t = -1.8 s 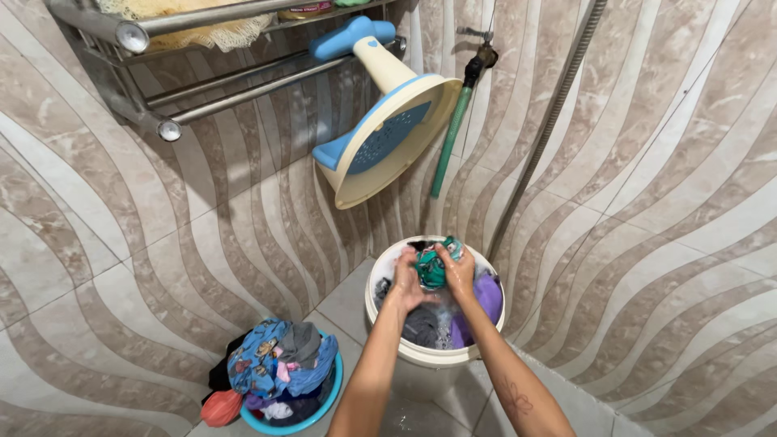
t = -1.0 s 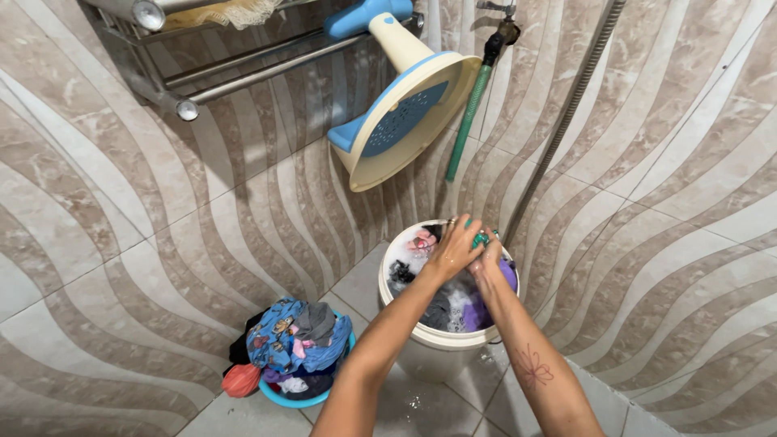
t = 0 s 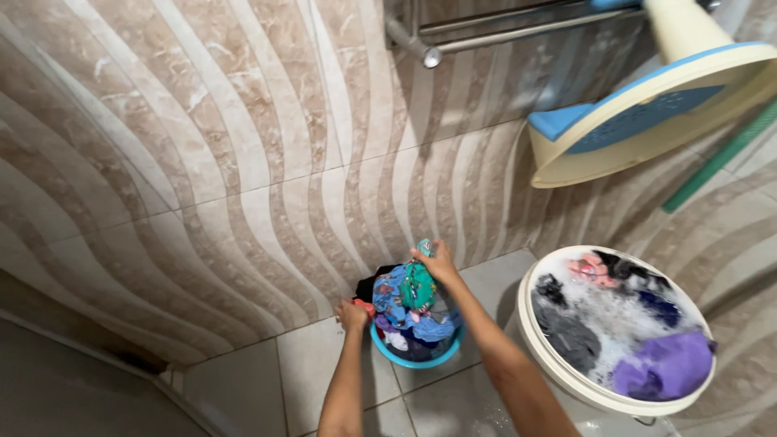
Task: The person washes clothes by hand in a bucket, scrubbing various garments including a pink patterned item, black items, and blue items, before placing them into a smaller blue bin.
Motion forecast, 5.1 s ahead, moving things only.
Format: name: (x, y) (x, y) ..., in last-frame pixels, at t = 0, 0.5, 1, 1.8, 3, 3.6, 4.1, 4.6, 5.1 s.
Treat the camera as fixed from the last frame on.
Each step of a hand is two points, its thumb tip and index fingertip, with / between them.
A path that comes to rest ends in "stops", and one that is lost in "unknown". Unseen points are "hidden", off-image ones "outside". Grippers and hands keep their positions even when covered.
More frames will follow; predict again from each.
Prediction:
green printed garment: (418, 285) (411, 283) (415, 286) (401, 290) (415, 289) stops
small coral-orange cloth: (363, 308) (358, 312) (369, 301) (352, 319) (373, 322) stops
pink patterned garment: (592, 269) (592, 269) (592, 269) (592, 269) (601, 270) (635, 269) (628, 279) (615, 302) (636, 302)
left hand: (360, 302)/(348, 295) (353, 312)/(335, 313) (374, 294)/(374, 290) (364, 307)/(352, 309) (578, 302)/(579, 285) (617, 259)/(604, 258) (642, 251)/(654, 261) (620, 307)/(617, 283) (621, 278)/(615, 267)
right hand: (416, 253)/(431, 241) (408, 272)/(416, 252) (405, 309)/(411, 277) (405, 321)/(396, 279) (589, 272)/(592, 256) (670, 227)/(669, 218) (665, 255)/(651, 255) (626, 308)/(637, 299) (674, 293)/(675, 291)

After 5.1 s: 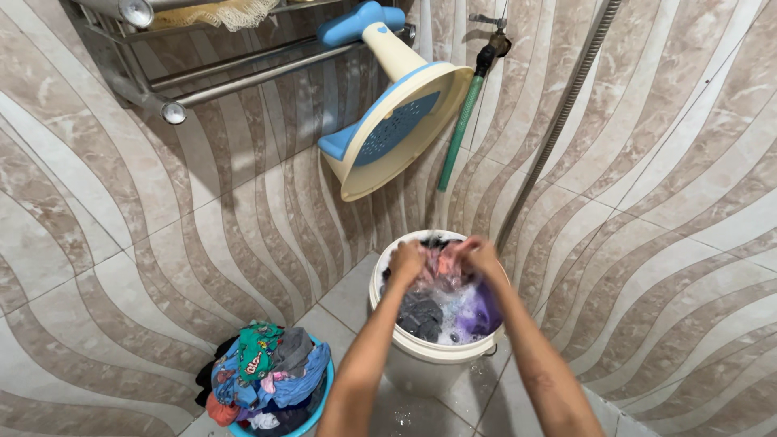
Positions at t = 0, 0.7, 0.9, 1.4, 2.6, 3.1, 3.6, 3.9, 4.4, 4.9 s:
pink patterned garment: (444, 266) (443, 267) (445, 268) (447, 263) (457, 263) (443, 256) (446, 224) (427, 264) (440, 251) (455, 234)
left hand: (424, 253)/(418, 246) (454, 219)/(459, 215) (446, 235)/(454, 222) (426, 244)/(429, 245) (434, 246)/(433, 246) (393, 239)/(406, 226) (414, 231)/(398, 200) (437, 288)/(434, 269) (432, 300)/(429, 290) (441, 216)/(435, 206)
right hand: (458, 248)/(458, 247) (462, 233)/(468, 231) (452, 240)/(452, 246) (478, 224)/(472, 227) (497, 228)/(490, 232) (486, 246)/(483, 235) (484, 178)/(487, 165) (439, 291)/(439, 272) (437, 296)/(435, 288) (479, 202)/(472, 179)

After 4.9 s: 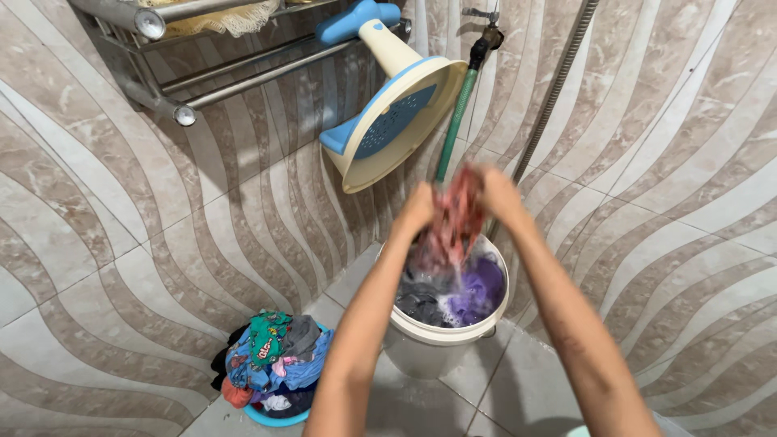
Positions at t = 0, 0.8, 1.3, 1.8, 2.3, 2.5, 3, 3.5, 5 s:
pink patterned garment: (453, 221) (444, 266) (453, 249) (463, 229) (452, 264) (458, 268) (454, 271) (452, 244) (450, 239)
left hand: (439, 204)/(434, 194) (442, 303)/(441, 294) (443, 308)/(441, 300) (437, 205)/(435, 200) (460, 233)/(466, 222) (438, 281)/(432, 270) (441, 251)/(424, 241) (448, 224)/(472, 231) (441, 218)/(459, 225)
right hand: (476, 189)/(468, 166) (460, 293)/(452, 288) (459, 286)/(453, 289) (503, 183)/(486, 177) (449, 237)/(453, 210) (437, 285)/(428, 274) (450, 257)/(446, 264) (456, 216)/(452, 215) (460, 203)/(456, 202)

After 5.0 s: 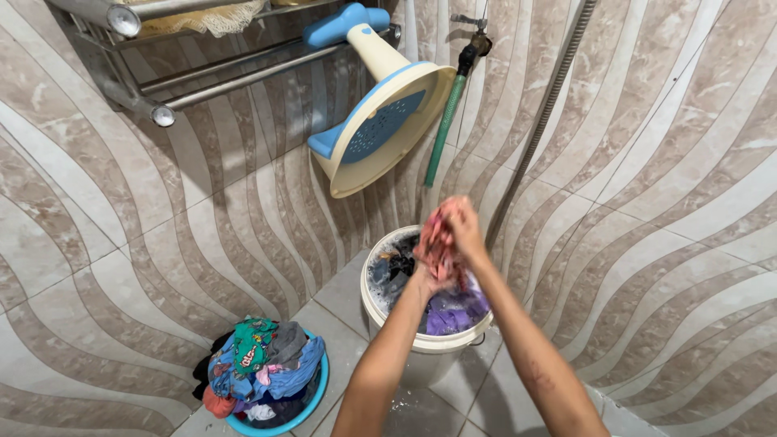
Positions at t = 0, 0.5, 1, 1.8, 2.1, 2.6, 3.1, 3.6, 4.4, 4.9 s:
pink patterned garment: (439, 245) (447, 278) (448, 269) (451, 253) (437, 255) (440, 250) (463, 257) (461, 255) (268, 296) (233, 344)
left hand: (431, 223)/(449, 231) (446, 254)/(437, 256) (444, 293)/(438, 277) (447, 239)/(443, 230) (432, 240)/(438, 236) (433, 227)/(442, 232) (472, 255)/(464, 243) (465, 258)/(460, 240) (245, 301)/(225, 303) (217, 353)/(205, 347)
right hand: (449, 209)/(445, 208) (446, 239)/(451, 241) (432, 284)/(437, 284) (495, 225)/(487, 233) (447, 239)/(438, 239) (448, 228)/(443, 222) (462, 244)/(447, 245) (452, 235)/(444, 244) (270, 274)/(282, 269) (229, 353)/(230, 322)

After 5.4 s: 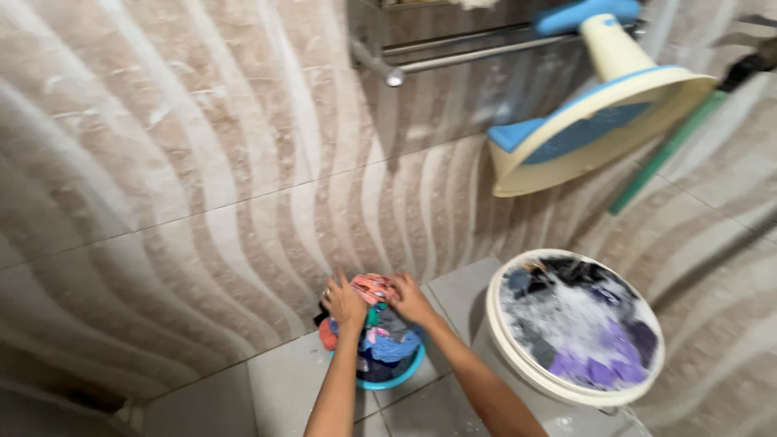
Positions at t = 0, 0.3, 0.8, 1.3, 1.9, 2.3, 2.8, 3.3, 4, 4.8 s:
black garment: (568, 271) (568, 271) (568, 271) (650, 255) (569, 298) (593, 286) (627, 269) (601, 328) (633, 304) (579, 320)
left hand: (356, 291)/(343, 272) (484, 287)/(490, 271) (546, 330)/(543, 326) (565, 320)/(557, 285) (556, 332)/(543, 307) (562, 312)/(559, 296) (564, 286)/(567, 275) (565, 317)/(566, 314) (604, 306)/(607, 295) (557, 332)/(558, 302)
right hand: (388, 294)/(385, 277) (518, 265)/(517, 254) (568, 334)/(566, 318) (664, 212)/(667, 195) (562, 323)/(574, 290) (575, 330)/(575, 322) (693, 239)/(679, 234) (574, 330)/(573, 306) (645, 256)/(639, 249) (578, 338)/(584, 308)

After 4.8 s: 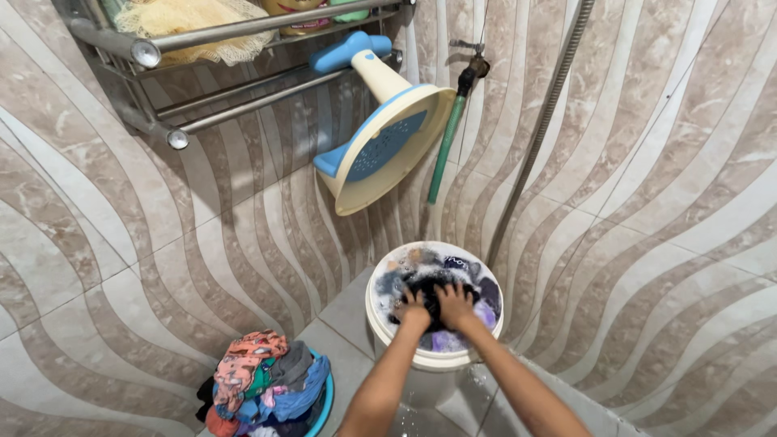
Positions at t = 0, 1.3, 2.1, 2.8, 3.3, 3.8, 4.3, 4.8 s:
black garment: (432, 295) (427, 279) (439, 262) (433, 264) (424, 258) (415, 251) (423, 272) (439, 281)
left hand: (425, 313)/(418, 287) (414, 248)/(402, 224) (408, 256)/(440, 266) (429, 268)/(420, 262) (430, 281)/(426, 277) (406, 248)/(425, 243) (431, 291)/(420, 268) (436, 296)/(425, 257)
right hand: (439, 310)/(436, 283) (433, 251)/(439, 239) (447, 227)/(440, 225) (432, 249)/(435, 245) (429, 291)/(431, 292) (416, 236)/(416, 231) (431, 273)/(437, 263) (438, 273)/(439, 265)

